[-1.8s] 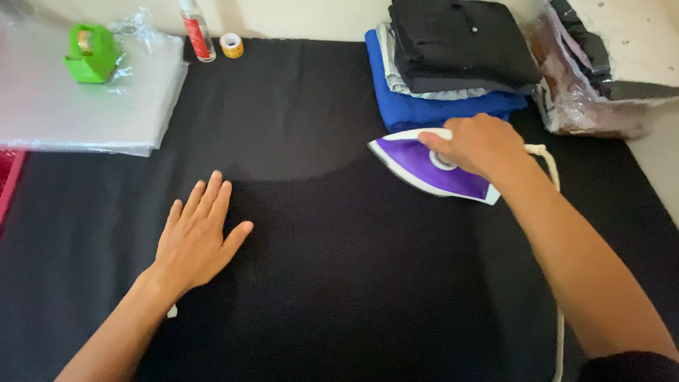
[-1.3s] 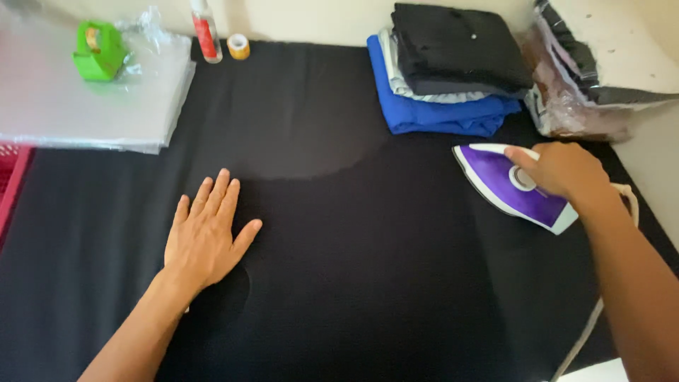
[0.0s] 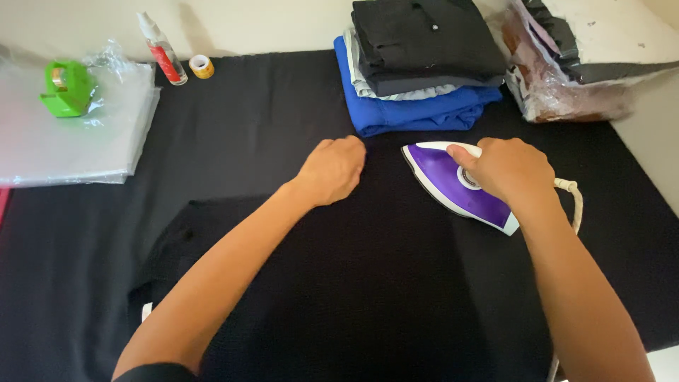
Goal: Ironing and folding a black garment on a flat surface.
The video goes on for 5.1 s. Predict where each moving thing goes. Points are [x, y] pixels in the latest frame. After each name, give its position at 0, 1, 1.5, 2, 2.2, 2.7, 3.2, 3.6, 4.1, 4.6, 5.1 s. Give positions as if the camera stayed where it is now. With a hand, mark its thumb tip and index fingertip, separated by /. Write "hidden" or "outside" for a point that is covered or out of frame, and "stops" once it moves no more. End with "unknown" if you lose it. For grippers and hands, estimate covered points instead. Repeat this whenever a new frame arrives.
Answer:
purple and white iron: [464, 186] [440, 228] [438, 230] [435, 230] [433, 229] [425, 224] [418, 171] [413, 172] [430, 177] [455, 190] [459, 171]
left hand: [355, 171]/[356, 165] [355, 178]/[359, 170] [358, 179]/[360, 175] [349, 161]/[349, 159] [268, 106]/[274, 108] [188, 86]/[170, 70] [342, 170]/[341, 148] [344, 172]/[337, 149] [344, 172]/[337, 149] [343, 175]/[352, 143] [343, 180]/[354, 151]
right hand: [451, 152]/[482, 166] [425, 211]/[461, 215] [424, 210]/[458, 215] [420, 210]/[456, 218] [419, 209]/[453, 216] [411, 203]/[446, 206] [396, 154]/[430, 161] [396, 146]/[429, 159] [410, 151]/[440, 167] [443, 152]/[473, 167] [443, 142]/[469, 154]

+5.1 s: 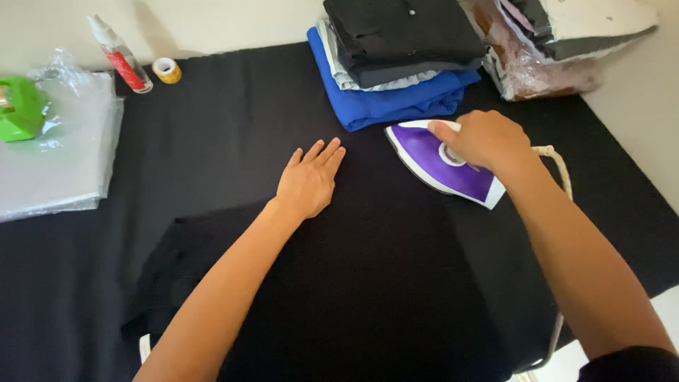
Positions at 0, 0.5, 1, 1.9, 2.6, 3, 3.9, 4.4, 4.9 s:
purple and white iron: [448, 160] [457, 180] [422, 182] [371, 207] [251, 251] [218, 244] [220, 263] [191, 286] [149, 294]
left hand: [332, 180]/[340, 149] [331, 178]/[341, 150] [323, 173]/[330, 147] [152, 245]/[145, 241] [134, 245]/[133, 247] [127, 257]/[123, 258] [121, 319]/[104, 334] [99, 332]/[91, 348] [50, 330]/[56, 343]
right hand: [429, 133]/[456, 142] [443, 158]/[470, 171] [405, 168]/[439, 168] [359, 198]/[391, 190] [219, 244]/[273, 227] [179, 238]/[238, 223] [185, 259]/[238, 239] [153, 293]/[213, 263] [100, 304]/[169, 268]

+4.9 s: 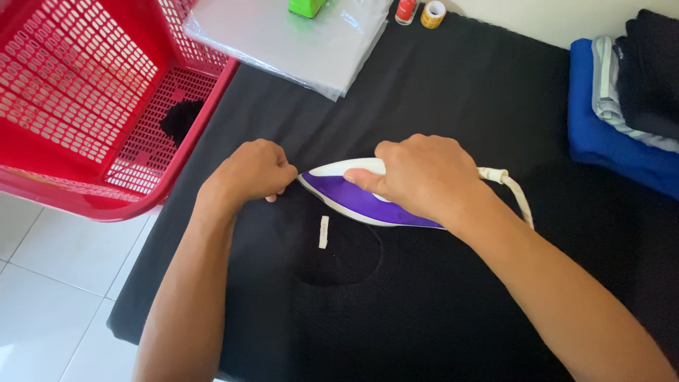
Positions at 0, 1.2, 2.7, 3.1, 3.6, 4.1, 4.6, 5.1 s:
purple and white iron: [379, 194] [379, 197] [430, 210] [440, 159] [550, 290] [659, 277] [616, 240] outside
left hand: [284, 172]/[279, 184] [268, 165]/[265, 175] [330, 178]/[306, 183] [335, 189]/[314, 192] [345, 192]/[323, 194] [348, 190]/[323, 189] [345, 191]/[320, 190] [345, 193]/[318, 192]
right hand: [348, 178]/[399, 182] [349, 182]/[400, 195] [409, 186]/[452, 202] [421, 131]/[465, 158] [538, 280]/[583, 301] [662, 243]/outside [609, 204]/[642, 237] outside

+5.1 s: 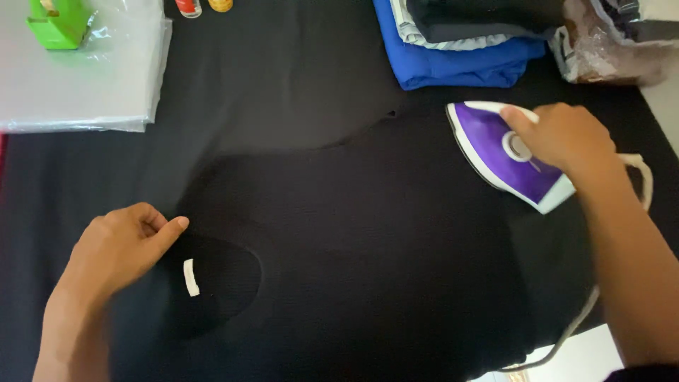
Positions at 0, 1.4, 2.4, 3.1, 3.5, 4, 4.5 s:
purple and white iron: [511, 154] [297, 250] [510, 285] [469, 253] [633, 190] outside [606, 212]
left hand: [183, 221]/[157, 233] [167, 226]/[148, 240] [269, 268]/[248, 218] [305, 296]/[297, 240] [298, 295]/[290, 240] [291, 288]/[279, 235] [206, 300]/[170, 264]
right hand: [505, 116]/[531, 137] [298, 255]/[338, 232] [520, 283]/[552, 277] [458, 263]/[497, 252] [644, 176]/[661, 192] [671, 204]/[665, 214] [567, 301]/[582, 289]

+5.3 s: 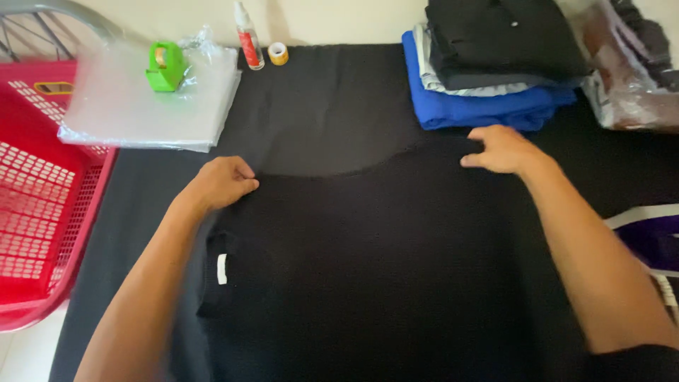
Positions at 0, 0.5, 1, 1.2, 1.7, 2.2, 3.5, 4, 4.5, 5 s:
purple and white iron: [656, 238] [656, 238] [656, 238] [656, 238] [656, 238] [656, 238] [656, 238] [656, 238] [619, 179] [398, 171]
black sleeveless knit top: [371, 265] [383, 288] [371, 290] [365, 287] [359, 271] [377, 232] stops
left hand: [255, 181]/[246, 173] [243, 216]/[247, 205] [243, 231]/[243, 222] [240, 219]/[238, 206] [237, 183]/[229, 178] [262, 195]/[242, 164] [340, 220]/[335, 176] [437, 230]/[440, 218] [379, 228]/[368, 183] [272, 182]/[248, 151]
right hand: [465, 167]/[474, 139] [538, 246]/[546, 228] [519, 312]/[519, 285] [504, 297]/[514, 277] [483, 203]/[496, 189] [472, 229]/[479, 199] [575, 258]/[586, 253] [648, 287]/outside [643, 193]/[665, 191] [379, 166]/[410, 152]

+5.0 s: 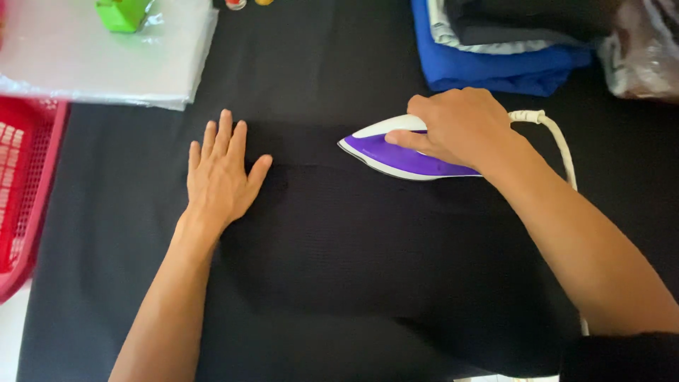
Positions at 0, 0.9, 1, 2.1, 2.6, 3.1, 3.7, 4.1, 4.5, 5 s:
purple and white iron: [414, 150] [281, 138] [273, 136] [267, 135] [266, 139] [286, 140] [349, 150] [393, 152] [451, 133] [486, 176]
left hand: [265, 157]/[236, 120] [209, 143]/[202, 127] [207, 143]/[198, 125] [197, 135]/[190, 123] [193, 133]/[189, 122] [220, 142]/[205, 115] [239, 149]/[227, 122] [241, 149]/[229, 123] [243, 149]/[231, 123] [245, 149]/[234, 123]
right hand: [391, 142]/[426, 126] [261, 126]/[305, 108] [252, 123]/[295, 103] [235, 118]/[279, 104] [234, 126]/[275, 109] [259, 123]/[302, 107] [337, 135]/[378, 120] [389, 132]/[428, 124] [456, 112]/[485, 109] [483, 167]/[515, 158]

